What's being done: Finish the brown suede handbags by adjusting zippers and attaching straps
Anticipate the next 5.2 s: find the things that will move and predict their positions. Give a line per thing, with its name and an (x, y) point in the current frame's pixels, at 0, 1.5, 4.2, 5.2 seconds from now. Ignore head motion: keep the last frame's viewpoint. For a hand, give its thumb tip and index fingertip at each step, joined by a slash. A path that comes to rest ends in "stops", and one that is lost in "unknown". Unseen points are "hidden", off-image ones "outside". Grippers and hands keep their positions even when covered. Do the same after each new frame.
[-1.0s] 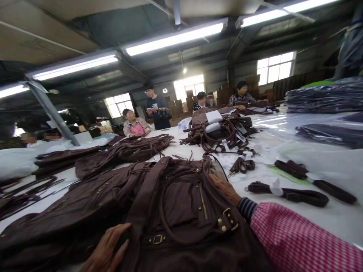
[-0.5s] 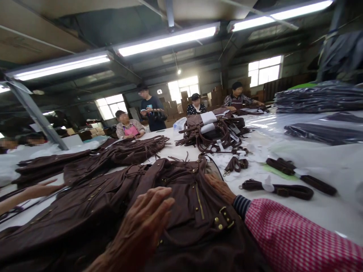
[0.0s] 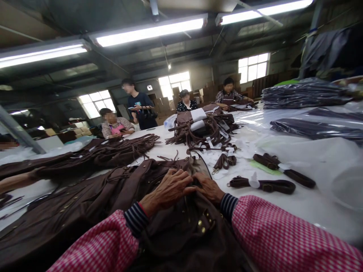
brown suede handbag: (179, 223) (183, 218) (170, 190) (184, 213)
left hand: (194, 190)/(191, 185) (179, 197)/(199, 194) (194, 201)/(189, 200) (192, 178)/(194, 178)
right hand: (192, 187)/(191, 181) (202, 207)/(202, 202) (195, 186)/(195, 186) (197, 178)/(194, 179)

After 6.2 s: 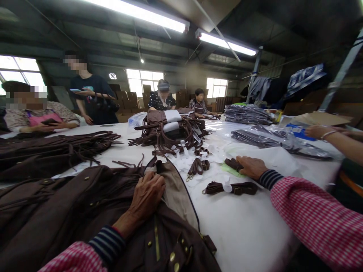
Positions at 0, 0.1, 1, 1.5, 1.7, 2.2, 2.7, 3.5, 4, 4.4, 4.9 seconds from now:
brown suede handbag: (150, 238) (150, 237) (148, 234) (152, 238) (153, 240) (152, 243) (152, 245) (157, 249) stops
bundled brown strap with clasps: (230, 188) (230, 188) (230, 188) (230, 188) (230, 188) (230, 188) (230, 188) (230, 188) (230, 188) (230, 188) (230, 202)
right hand: (242, 169)/(238, 164) (242, 169)/(239, 165) (237, 168)/(233, 168) (232, 143)/(231, 145) (230, 139)/(228, 139) (231, 133)/(232, 124) (219, 148)/(218, 149) (230, 218)/(232, 226) (234, 192)/(239, 200) (230, 191)/(234, 197) (223, 197)/(219, 199)

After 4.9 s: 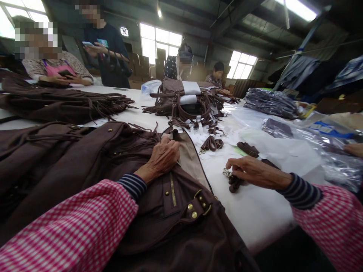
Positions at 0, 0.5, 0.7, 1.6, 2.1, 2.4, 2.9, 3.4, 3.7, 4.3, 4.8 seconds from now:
brown suede handbag: (167, 198) (166, 197) (167, 197) (167, 196) (167, 197) (167, 197) (166, 189) (163, 184) (161, 185) (167, 198) (166, 198)
bundled brown strap with clasps: (240, 178) (241, 184) (244, 187) (199, 166) (196, 165) (196, 164) (193, 166) (186, 166) (184, 169) (192, 168) (194, 166)
left hand: (178, 151)/(176, 152) (178, 150)/(175, 152) (177, 149)/(174, 152) (175, 147)/(174, 150) (174, 148)/(172, 151) (175, 149)/(174, 151) (177, 154)/(175, 155) (179, 155)/(178, 153) (174, 159)/(178, 153) (181, 150)/(177, 144) (177, 156)/(179, 155)
right hand: (234, 172)/(228, 174) (234, 177)/(235, 180) (237, 177)/(243, 181) (187, 157)/(188, 160) (183, 157)/(187, 160) (184, 157)/(185, 159) (178, 159)/(182, 161) (174, 159)/(177, 162) (173, 160)/(175, 163) (176, 156)/(176, 157) (178, 154)/(180, 154)

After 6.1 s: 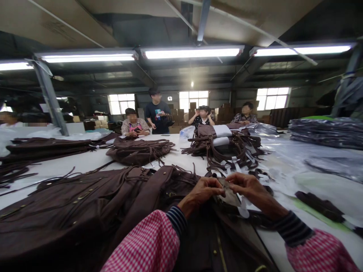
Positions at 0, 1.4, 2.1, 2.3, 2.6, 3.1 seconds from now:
brown suede handbag: (213, 246) (216, 250) (215, 251) (216, 252) (214, 252) (208, 268)
left hand: (228, 193)/(223, 193) (227, 187)/(224, 191) (223, 186)/(220, 188) (223, 188)/(221, 191) (224, 189)/(223, 192) (223, 185)/(221, 191)
right hand: (228, 186)/(225, 184) (243, 175)/(242, 175) (251, 209)/(240, 211) (253, 212)/(237, 214) (227, 198)/(221, 196) (164, 238)/(158, 250)

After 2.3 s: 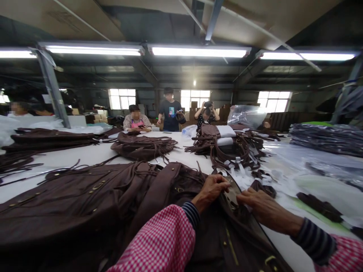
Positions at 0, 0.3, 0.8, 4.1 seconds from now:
brown suede handbag: (224, 243) (221, 244) (215, 259) (224, 245)
bundled brown strap with clasps: (345, 224) hidden hidden (269, 181)
right hand: (258, 208)/(243, 210) (235, 194)/(228, 193) (181, 227)/(175, 238) (250, 168)/(249, 168)

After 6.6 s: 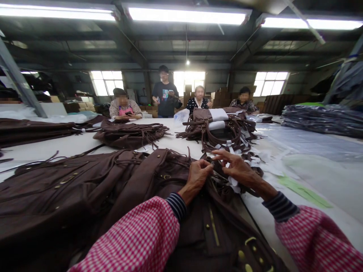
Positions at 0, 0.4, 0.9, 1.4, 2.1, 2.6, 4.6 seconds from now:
left hand: (214, 166)/(212, 170) (214, 165)/(212, 169) (216, 165)/(213, 169) (216, 165)/(213, 170) (214, 163)/(213, 167) (215, 165)/(215, 171) (212, 168)/(216, 162)
right hand: (223, 170)/(212, 153) (219, 164)/(211, 154) (215, 162)/(214, 163) (215, 163)/(215, 166) (218, 161)/(218, 163) (216, 162)/(216, 164) unknown

